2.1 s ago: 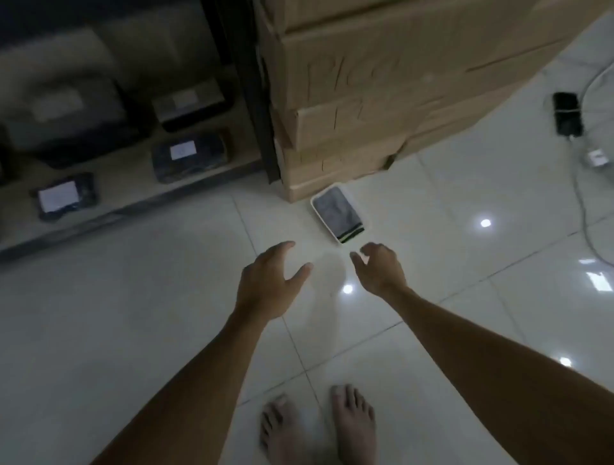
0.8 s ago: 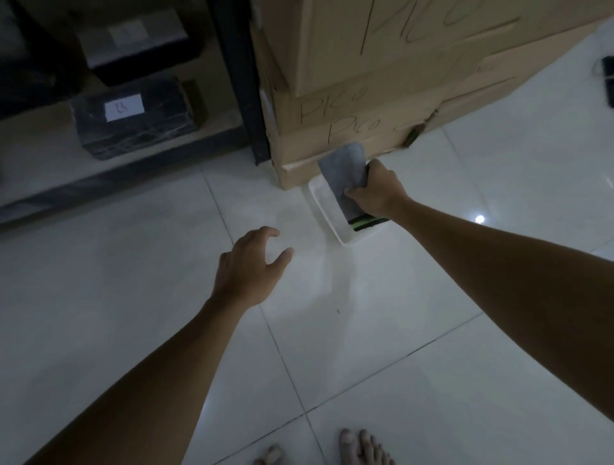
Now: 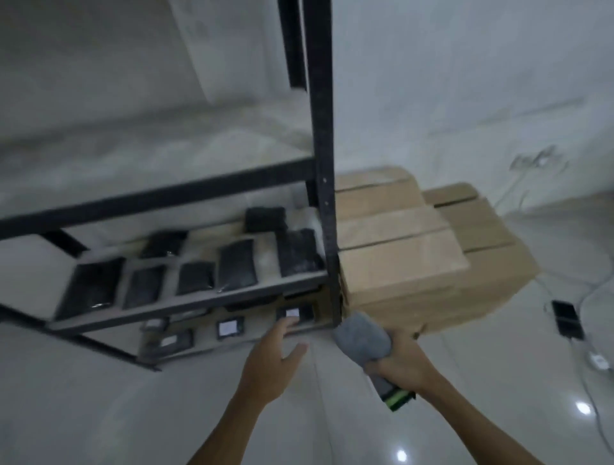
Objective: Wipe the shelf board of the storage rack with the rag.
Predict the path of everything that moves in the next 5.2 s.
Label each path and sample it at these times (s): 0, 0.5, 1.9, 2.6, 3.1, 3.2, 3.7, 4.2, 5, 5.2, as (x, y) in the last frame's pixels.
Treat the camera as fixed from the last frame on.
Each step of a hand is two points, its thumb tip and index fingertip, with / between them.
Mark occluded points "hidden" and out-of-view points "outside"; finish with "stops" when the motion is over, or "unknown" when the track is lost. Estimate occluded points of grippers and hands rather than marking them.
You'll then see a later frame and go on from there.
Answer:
gray rag with green stripe: (371, 355) (229, 263) (166, 115) (281, 83) (279, 70) (278, 84) (257, 77) (242, 84) (255, 82) (206, 102)
left hand: (308, 341)/(303, 320) (183, 264)/(179, 184) (146, 148)/(150, 120) (112, 165)/(117, 158) (115, 170)/(120, 157) stops
right hand: (367, 374)/(369, 362) (240, 299)/(227, 249) (188, 157)/(196, 143) (300, 97)/(313, 91) (288, 78)/(307, 78) (287, 93)/(306, 94) (268, 89)/(282, 81) (254, 94)/(266, 83) (263, 88)/(273, 84) (220, 108)/(220, 96)

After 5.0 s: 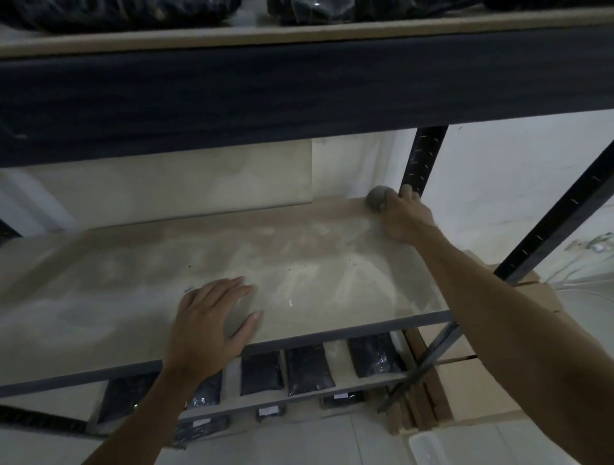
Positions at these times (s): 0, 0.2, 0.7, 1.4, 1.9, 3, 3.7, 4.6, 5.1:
gray rag with green stripe: (380, 198) (339, 226) (343, 197) (310, 226) (305, 230) (357, 236) (400, 255) (356, 255) (338, 261)
left hand: (255, 315)/(250, 288) (254, 314)/(249, 290) (254, 313)/(249, 288) (254, 310)/(247, 285) (254, 311)/(248, 287) (254, 313)/(248, 288) (252, 313)/(248, 289) (197, 317)/(191, 296) (199, 316)/(193, 295)
right hand: (386, 205)/(390, 197) (350, 231)/(343, 212) (345, 207)/(348, 189) (318, 232)/(308, 212) (308, 236)/(295, 219) (370, 240)/(359, 223) (422, 265)/(414, 243) (370, 268)/(366, 249) (351, 280)/(348, 253)

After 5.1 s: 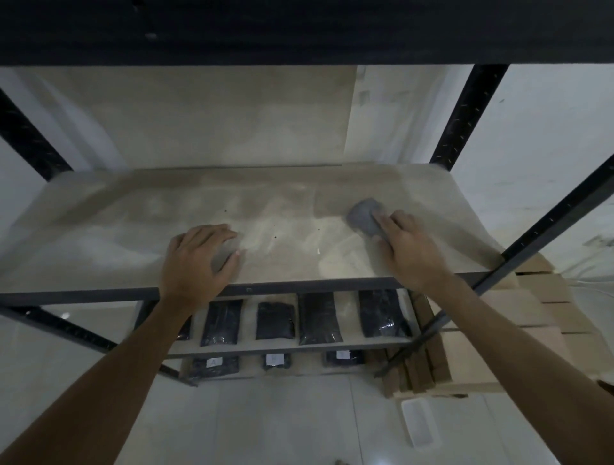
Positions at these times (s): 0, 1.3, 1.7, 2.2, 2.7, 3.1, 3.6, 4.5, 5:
gray rag with green stripe: (367, 218) (344, 181) (299, 246) (334, 204) (323, 203) (338, 169) (304, 169) (267, 172) (256, 191)
left hand: (236, 253)/(231, 235) (233, 250)/(227, 233) (233, 251)/(226, 234) (231, 251)/(226, 234) (231, 250)/(227, 234) (230, 250)/(226, 235) (186, 247)/(186, 230) (185, 249)/(184, 232) (184, 248)/(182, 233)
right hand: (379, 236)/(378, 211) (356, 187)/(354, 167) (314, 263)/(306, 235) (347, 217)/(344, 193) (337, 210)/(329, 187) (348, 183)/(349, 162) (314, 179)/(305, 162) (272, 174)/(261, 160) (261, 189)/(252, 177)

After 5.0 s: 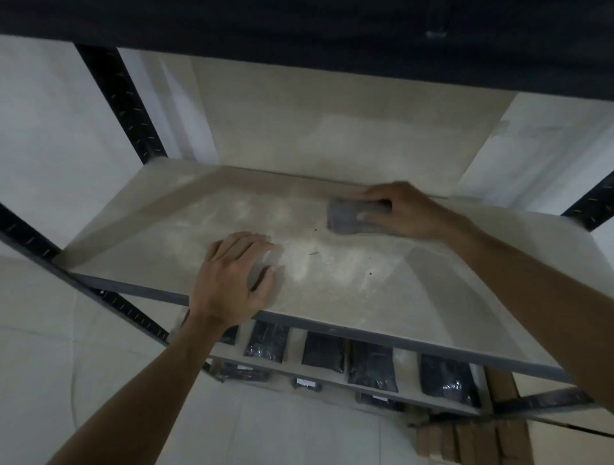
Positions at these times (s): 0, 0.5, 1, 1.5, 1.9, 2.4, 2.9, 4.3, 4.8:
gray rag with green stripe: (353, 216) (352, 231) (387, 225) (429, 207) (392, 249) (383, 247) (399, 229) (326, 289) (372, 248)
left hand: (271, 268)/(268, 248) (271, 268)/(269, 247) (271, 268)/(269, 248) (269, 269)/(268, 248) (269, 268)/(267, 249) (267, 270)/(268, 250) (237, 264)/(241, 244) (229, 265)/(235, 247) (176, 243)/(182, 232)
right hand: (360, 215)/(351, 198) (363, 240)/(354, 218) (398, 235)/(391, 217) (439, 222)/(438, 212) (407, 256)/(403, 227) (389, 267)/(399, 238) (405, 243)/(415, 219) (338, 309)/(341, 278) (377, 256)/(367, 245)

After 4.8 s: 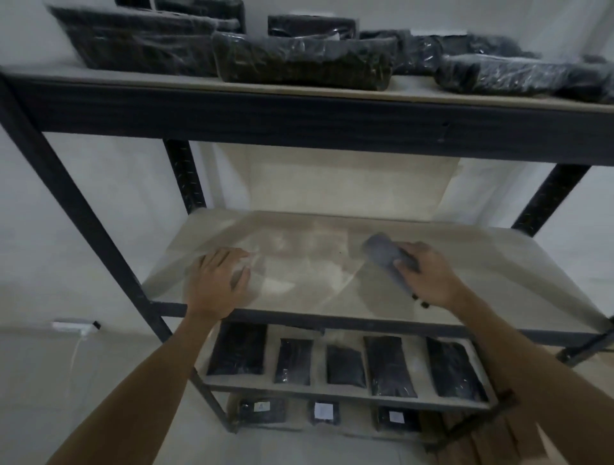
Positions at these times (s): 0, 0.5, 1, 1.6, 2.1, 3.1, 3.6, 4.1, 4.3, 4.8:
gray rag with green stripe: (390, 256) (367, 227) (341, 216) (315, 213) (308, 213) (284, 207) (276, 239) (290, 244) (298, 212) (335, 208)
left hand: (244, 268)/(243, 260) (232, 266)/(232, 259) stops
right hand: (396, 261)/(387, 255) (370, 239)/(374, 220) (347, 227)/(341, 212) (323, 224)/(312, 210) (318, 223)/(306, 209) (291, 209)/(284, 196) (283, 243)/(266, 231) (297, 244)/(282, 233) (304, 216)/(291, 201) (342, 215)/(335, 200)

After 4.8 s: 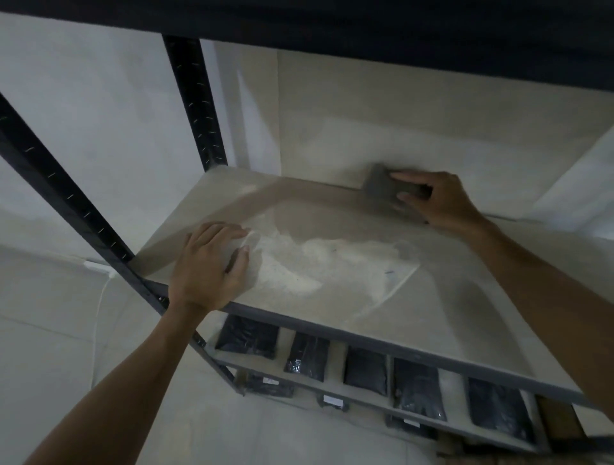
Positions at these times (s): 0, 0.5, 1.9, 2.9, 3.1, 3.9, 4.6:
gray rag with green stripe: (390, 187) (402, 214) (328, 309) (299, 341) (306, 321) (377, 199) (329, 203)
left hand: (244, 249)/(243, 236) (245, 250)/(243, 239) (240, 251)/(242, 242) (200, 238)/(207, 247) (89, 229)/(116, 257) (10, 141)/(81, 182) (13, 140)/(76, 182)
right hand: (399, 197)/(392, 176) (415, 223)/(410, 201) (343, 321)/(335, 287) (314, 352)/(316, 315) (317, 332)/(321, 297) (384, 219)/(394, 202) (338, 219)/(343, 197)

